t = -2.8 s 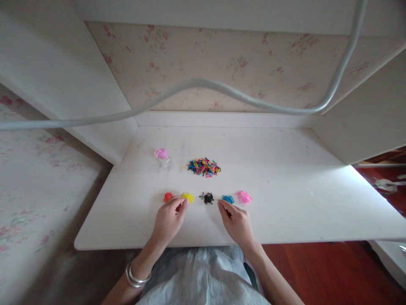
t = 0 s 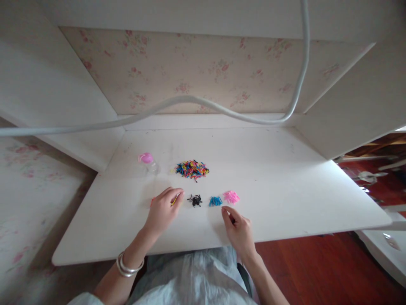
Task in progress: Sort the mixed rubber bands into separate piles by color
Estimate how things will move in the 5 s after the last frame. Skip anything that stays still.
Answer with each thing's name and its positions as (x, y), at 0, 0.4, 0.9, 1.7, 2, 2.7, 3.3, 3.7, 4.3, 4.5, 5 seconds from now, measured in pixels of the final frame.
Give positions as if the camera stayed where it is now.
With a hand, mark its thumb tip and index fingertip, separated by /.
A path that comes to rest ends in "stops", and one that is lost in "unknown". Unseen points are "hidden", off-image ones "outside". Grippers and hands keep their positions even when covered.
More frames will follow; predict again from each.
black rubber band: (196, 180) (196, 180) (193, 180) (189, 199) hidden hidden hidden hidden hidden hidden hidden
red rubber band: hidden hidden hidden hidden hidden hidden (191, 175) (189, 175) (151, 199) (151, 202) hidden
left hand: (183, 195)/(185, 194) (147, 211)/(147, 208) (141, 214)/(143, 212) (142, 214)/(144, 213) (143, 217)/(145, 214) (188, 184)/(189, 186) (193, 178)/(193, 178) (189, 175)/(190, 176) (149, 202)/(151, 199) (149, 208)/(151, 204) (150, 212)/(152, 206)
right hand: (224, 211)/(221, 211) (205, 191)/(203, 191) (196, 181)/(196, 182) (193, 204)/(193, 206) (194, 205)/(194, 209) (236, 215)/(233, 214) (231, 216)/(229, 213) (231, 216)/(229, 213) (218, 212)/(217, 211) (206, 200)/(205, 201) (198, 184)/(197, 183)

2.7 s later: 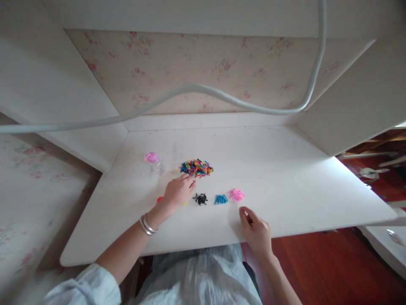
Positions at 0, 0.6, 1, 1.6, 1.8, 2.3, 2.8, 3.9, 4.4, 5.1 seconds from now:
red rubber band: hidden (196, 174) (194, 174) (158, 197) (157, 201) hidden hidden hidden hidden hidden
red rubber band: hidden hidden hidden hidden (202, 176) (202, 176) (199, 174) (158, 202) (150, 204) hidden
left hand: (194, 182)/(195, 184) (198, 177)/(198, 177) (194, 174)/(195, 174) (156, 201)/(157, 198) (156, 206)/(157, 203) (157, 211)/(159, 205) (155, 211)/(156, 208) (150, 211)/(154, 209) (144, 208)/(148, 207) (147, 212)/(150, 209)
right hand: (242, 212)/(239, 211) (238, 213)/(235, 211) (237, 214)/(235, 211) (225, 209)/(224, 208) (213, 198)/(211, 199) (203, 182)/(203, 182) (201, 178)/(202, 176) (171, 206)/(163, 203) (160, 205)/(156, 206) (214, 192)/(213, 191)

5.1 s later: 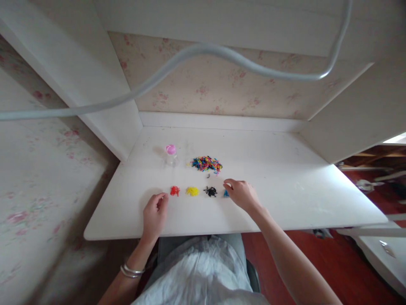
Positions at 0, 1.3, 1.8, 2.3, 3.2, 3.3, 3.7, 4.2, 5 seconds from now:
pink rubber band: hidden (236, 166) (251, 188) hidden hidden hidden hidden hidden hidden
blue rubber band: hidden (223, 172) (223, 172) (223, 172) (225, 169) (225, 169) (228, 174) (232, 189) hidden
left hand: (166, 196)/(167, 194) (170, 193)/(169, 193) (170, 198)/(170, 197) (170, 199)/(170, 198) (228, 173)/(225, 171) (226, 172)/(224, 173) (227, 174)/(226, 178) (229, 193)/(229, 197) (167, 194)/(166, 193)
right hand: (225, 184)/(224, 184) (240, 167)/(235, 168) (256, 191)/(251, 188) (255, 195)/(250, 192) (259, 191)/(255, 191) (258, 191)/(255, 191) (259, 191)/(255, 191) (257, 190)/(254, 190) (228, 179)/(226, 179)

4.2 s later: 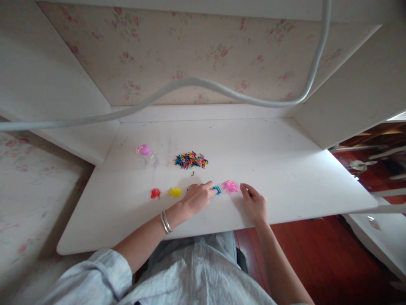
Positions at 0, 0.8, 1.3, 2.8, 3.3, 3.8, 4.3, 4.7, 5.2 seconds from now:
red rubber band: hidden hidden (204, 167) (156, 196) hidden hidden hidden hidden hidden
black rubber band: (192, 174) (192, 174) (192, 174) (192, 174) (192, 174) (192, 174) (191, 173) (191, 187) hidden
left hand: (212, 194)/(213, 196) (143, 201)/(144, 199) (143, 202)/(146, 199) (143, 203)/(147, 200) (169, 199)/(171, 198) (191, 179)/(190, 180) (188, 177)/(189, 177) (189, 190)/(188, 192) (172, 192)/(174, 192)
right hand: (243, 187)/(241, 186) (211, 178)/(210, 177) (204, 168)/(206, 168) (160, 200)/(160, 200) (207, 206)/(205, 204) (232, 198)/(231, 198) (231, 199)/(230, 198) (230, 199)/(229, 199) (226, 189)/(226, 188)

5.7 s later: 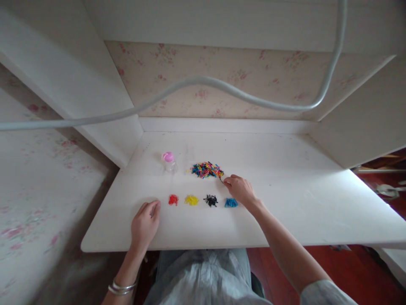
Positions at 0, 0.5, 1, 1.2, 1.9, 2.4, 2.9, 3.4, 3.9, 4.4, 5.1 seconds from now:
black rubber band: (222, 180) (217, 198) hidden hidden hidden hidden hidden hidden hidden hidden hidden
red rubber band: hidden hidden hidden hidden (200, 174) (199, 174) (173, 192) (170, 196) hidden hidden hidden
left hand: (158, 204)/(159, 203) (160, 204)/(161, 201) (163, 204)/(164, 202) (175, 199)/(177, 197) (202, 173)/(200, 175) (199, 173)/(200, 173) (174, 191)/(173, 191) (169, 194)/(168, 195) (152, 207)/(152, 207) (154, 209)/(155, 208) (156, 208)/(157, 207)
right hand: (226, 182)/(224, 184) (220, 196)/(218, 200) (225, 198)/(221, 198) (240, 200)/(236, 198) (252, 211)/(249, 209) (252, 211)/(249, 209) (250, 212)/(248, 210) (253, 211)/(250, 210) (221, 189)/(219, 190) (224, 177)/(223, 176) (229, 174)/(227, 176)

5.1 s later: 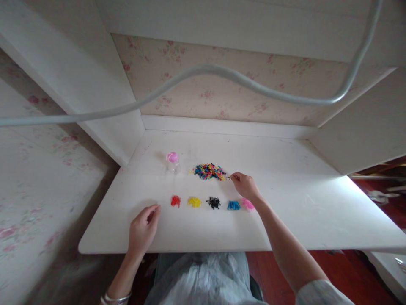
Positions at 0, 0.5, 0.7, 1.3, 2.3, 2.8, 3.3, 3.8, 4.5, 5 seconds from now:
black rubber band: (228, 178) (229, 180) (230, 179) (218, 187) (216, 204) (220, 202) hidden hidden hidden hidden
yellow rubber band: (230, 177) (231, 178) (231, 178) (220, 186) (241, 209) (246, 213) (230, 210) (198, 202) (199, 203) hidden
left hand: (159, 209)/(160, 208) (160, 211)/(160, 209) (159, 210)/(160, 208) (210, 198)/(212, 200) (215, 207)/(215, 208) (220, 204)/(215, 207) (188, 211)/(188, 211) (171, 211)/(172, 212) (171, 210)/(172, 212) (190, 182)/(189, 182)
right hand: (233, 176)/(230, 179) (234, 179)/(231, 180) (233, 177)/(230, 179) (224, 187)/(220, 188) (245, 211)/(240, 211) (249, 215)/(243, 214) (232, 213)/(227, 212) (202, 202)/(199, 206) (203, 202)/(201, 203) (242, 222)/(239, 220)

